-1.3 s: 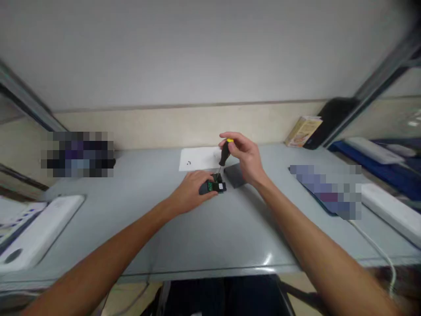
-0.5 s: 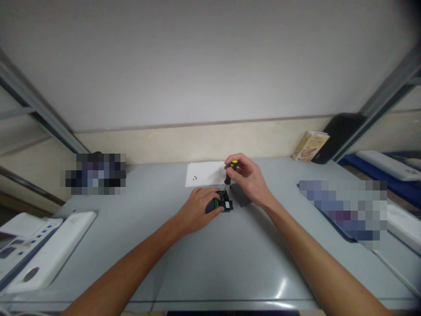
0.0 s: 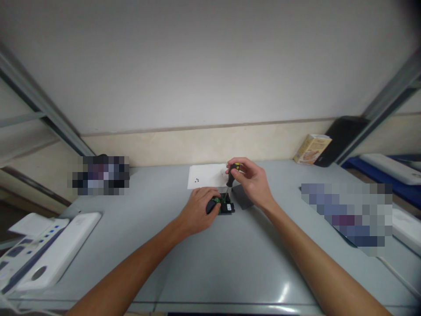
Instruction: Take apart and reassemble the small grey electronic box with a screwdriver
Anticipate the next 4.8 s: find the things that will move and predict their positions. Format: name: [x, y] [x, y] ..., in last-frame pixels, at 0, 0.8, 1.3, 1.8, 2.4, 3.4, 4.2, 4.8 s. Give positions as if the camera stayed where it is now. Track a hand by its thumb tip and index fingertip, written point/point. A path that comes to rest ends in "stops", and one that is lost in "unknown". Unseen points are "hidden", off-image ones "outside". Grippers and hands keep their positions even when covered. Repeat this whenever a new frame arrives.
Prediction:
black and yellow screwdriver: [232, 179] [232, 176] [238, 173] [237, 176] [240, 173] [221, 179] [218, 181] [218, 181]
left hand: [218, 205]/[222, 198] [220, 203]/[221, 203] [213, 192]/[213, 194] [212, 182]/[212, 183] [220, 179]/[218, 179] [207, 195]/[208, 197] stops
right hand: [230, 170]/[230, 165] [235, 165]/[236, 161] [244, 160]/[245, 156] [241, 162]/[243, 158] [246, 159]/[248, 156] [223, 172]/[224, 164] [220, 175]/[219, 167] [219, 175]/[218, 169]

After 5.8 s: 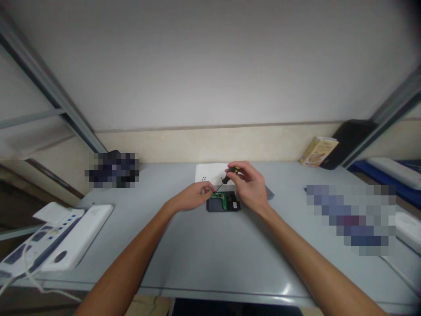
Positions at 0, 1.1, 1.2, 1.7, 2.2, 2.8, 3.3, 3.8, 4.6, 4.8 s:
right hand: [229, 173]/[228, 167] [230, 172]/[229, 166] [230, 172]/[229, 166] [227, 174]/[225, 168] [219, 166]/[214, 164] [229, 165]/[223, 164] [228, 167]/[225, 164] [228, 167]/[223, 169] [226, 169]/[222, 166] [228, 169]/[219, 161]

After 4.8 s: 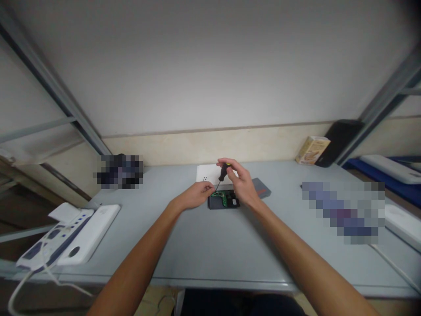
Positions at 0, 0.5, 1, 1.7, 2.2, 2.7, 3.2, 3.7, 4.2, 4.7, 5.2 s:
right hand: [227, 168]/[219, 161] [224, 170]/[220, 167] [225, 171]/[223, 167] [225, 169]/[224, 168] [229, 166]/[224, 162] [225, 169]/[224, 164] [229, 167]/[226, 159] [231, 169]/[229, 162] stops

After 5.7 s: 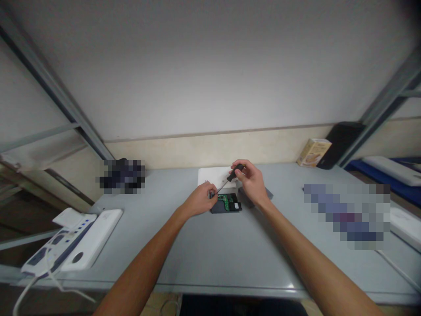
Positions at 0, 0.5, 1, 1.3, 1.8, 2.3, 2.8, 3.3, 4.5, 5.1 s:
black and yellow screwdriver: [231, 176] [248, 169] [268, 169] [270, 170] [237, 191] [247, 190] [245, 207] [246, 196] [253, 187] [254, 188]
green circuit board: [230, 203] [230, 203] [230, 203] [230, 203] [228, 201] [235, 200] [238, 224] stops
left hand: [216, 197]/[218, 197] [214, 187]/[217, 188] [220, 182]/[220, 185] [222, 184]/[223, 186] [225, 215]/[227, 194] [224, 215]/[222, 183] [225, 212]/[224, 185] [230, 218]/[232, 199] [228, 210]/[229, 196] [230, 217]/[231, 200]
right hand: [234, 170]/[234, 166] [252, 162]/[253, 157] [275, 156]/[275, 152] [274, 156]/[273, 151] [232, 209]/[225, 192] [241, 206]/[232, 192] [252, 239]/[229, 211] [242, 214]/[229, 197] [249, 205]/[241, 187] [250, 207]/[241, 188]

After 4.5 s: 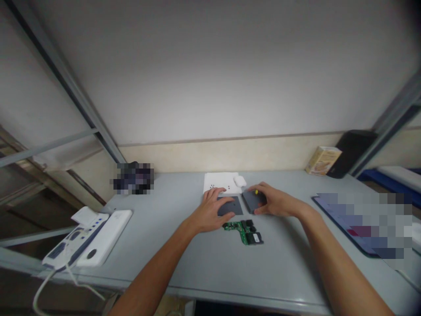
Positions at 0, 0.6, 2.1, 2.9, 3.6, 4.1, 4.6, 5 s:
black and yellow screwdriver: [259, 193] [260, 194] [261, 192] [263, 192] [263, 193] [264, 194] [247, 219] [246, 209]
green circuit board: [246, 232] [246, 232] [246, 232] [246, 232] [246, 232] [246, 232] [244, 230] [239, 220]
grey box lid with red lettering: [254, 201] [255, 202] [256, 199] [258, 200] [258, 201] [259, 203] [264, 195] [264, 195]
left hand: [233, 215]/[234, 202] [236, 223]/[237, 206] [227, 215]/[228, 199] [225, 220]/[225, 196] [221, 220]/[222, 195] stops
right hand: [255, 212]/[247, 192] [256, 214]/[247, 193] [257, 208]/[250, 190] [259, 209]/[250, 191] [260, 211]/[251, 193] [261, 212]/[252, 194] [257, 253]/[239, 226] [248, 233]/[235, 213]

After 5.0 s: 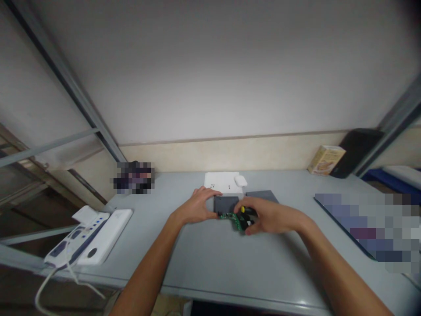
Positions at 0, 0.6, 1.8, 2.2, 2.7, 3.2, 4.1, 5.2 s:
black and yellow screwdriver: [247, 210] [246, 202] [245, 201] [244, 200] [243, 201] [242, 202] [249, 181] [248, 181]
green circuit board: [239, 220] [237, 207] stops
left hand: [221, 219]/[223, 196] [221, 220]/[223, 194] [222, 220]/[222, 194] [222, 218]/[221, 194] [222, 218]/[220, 194] [222, 220]/[221, 195] [227, 217]/[227, 197] [221, 195]/[224, 192]
right hand: [249, 234]/[236, 214] [244, 217]/[235, 204] [241, 215]/[234, 202] [239, 213]/[234, 201] [239, 215]/[234, 204] [239, 214]/[234, 204] [245, 179]/[245, 176] [253, 172]/[248, 175]

